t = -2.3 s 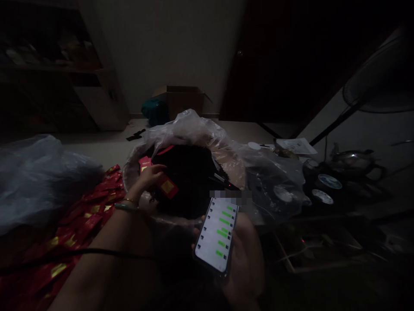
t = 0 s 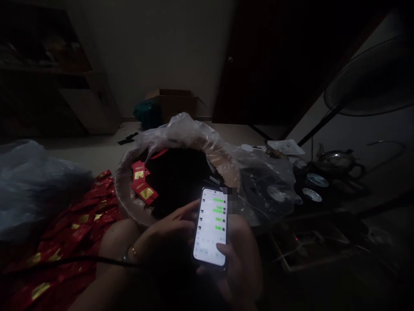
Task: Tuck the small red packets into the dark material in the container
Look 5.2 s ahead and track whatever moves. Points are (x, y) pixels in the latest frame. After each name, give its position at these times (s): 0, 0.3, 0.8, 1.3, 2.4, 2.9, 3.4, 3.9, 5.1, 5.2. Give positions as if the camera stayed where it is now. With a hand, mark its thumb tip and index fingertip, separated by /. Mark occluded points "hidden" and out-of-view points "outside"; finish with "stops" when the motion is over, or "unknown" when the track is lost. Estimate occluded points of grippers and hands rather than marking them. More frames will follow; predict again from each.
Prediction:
smartphone: (212, 227) (206, 227) (206, 226) (205, 227) (206, 221) stops
left hand: (196, 228)/(207, 201) (196, 236)/(210, 206) (190, 234)/(208, 207) (196, 235)/(210, 211) (196, 230)/(209, 207) (195, 231)/(207, 207) (193, 230)/(205, 206) (193, 233)/(206, 209) stops
right hand: (214, 243)/(209, 224) (209, 243)/(207, 223) (209, 241)/(205, 222) (207, 244)/(205, 224) (209, 245)/(215, 219) (206, 265)/(194, 258) (209, 264)/(196, 256) (218, 251)/(206, 236) (214, 246)/(202, 236) (214, 246)/(203, 234)

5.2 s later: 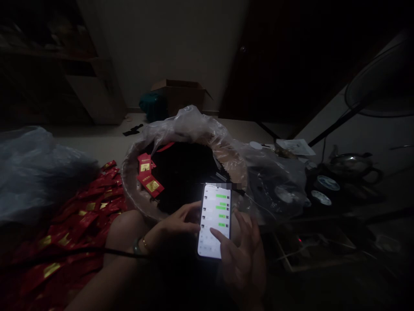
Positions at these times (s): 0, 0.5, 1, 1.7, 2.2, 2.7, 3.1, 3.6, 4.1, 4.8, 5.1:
right hand: (224, 243)/(212, 231) (223, 242)/(210, 231) (225, 244)/(212, 235) (233, 247)/(217, 240) (226, 245)/(212, 238) (230, 243)/(216, 236) (234, 246)/(217, 242) (230, 245)/(215, 234) (229, 244)/(217, 233) (226, 243)/(213, 230) (226, 243)/(213, 231)

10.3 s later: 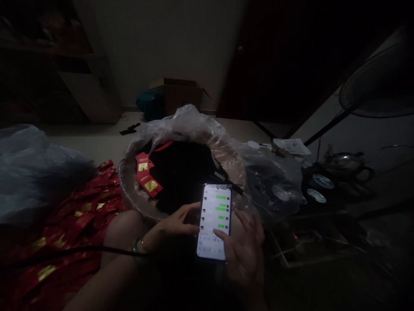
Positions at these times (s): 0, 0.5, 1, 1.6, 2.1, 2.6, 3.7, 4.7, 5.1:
smartphone: (213, 222) (214, 223) (214, 222) (214, 222) (214, 222) (214, 222) (219, 228) stops
left hand: (204, 232)/(217, 210) (204, 234)/(218, 210) (203, 234)/(218, 211) (204, 233)/(218, 210) (203, 233)/(218, 210) (203, 234)/(218, 211) (210, 245)/(226, 218) stops
right hand: (229, 241)/(215, 231) (235, 238)/(221, 231) (235, 245)/(221, 241) (227, 241)/(214, 230) (232, 241)/(218, 237) (231, 244)/(217, 240) (231, 251)/(216, 248) (242, 256)/(227, 248) (240, 255)/(225, 246)

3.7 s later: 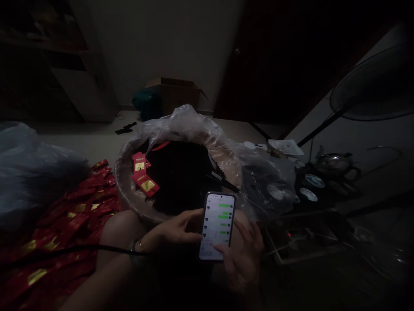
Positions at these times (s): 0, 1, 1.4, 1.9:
right hand: (228, 249)/(214, 246) (239, 253)/(225, 246) (237, 252)/(223, 243) (231, 249)/(217, 238)

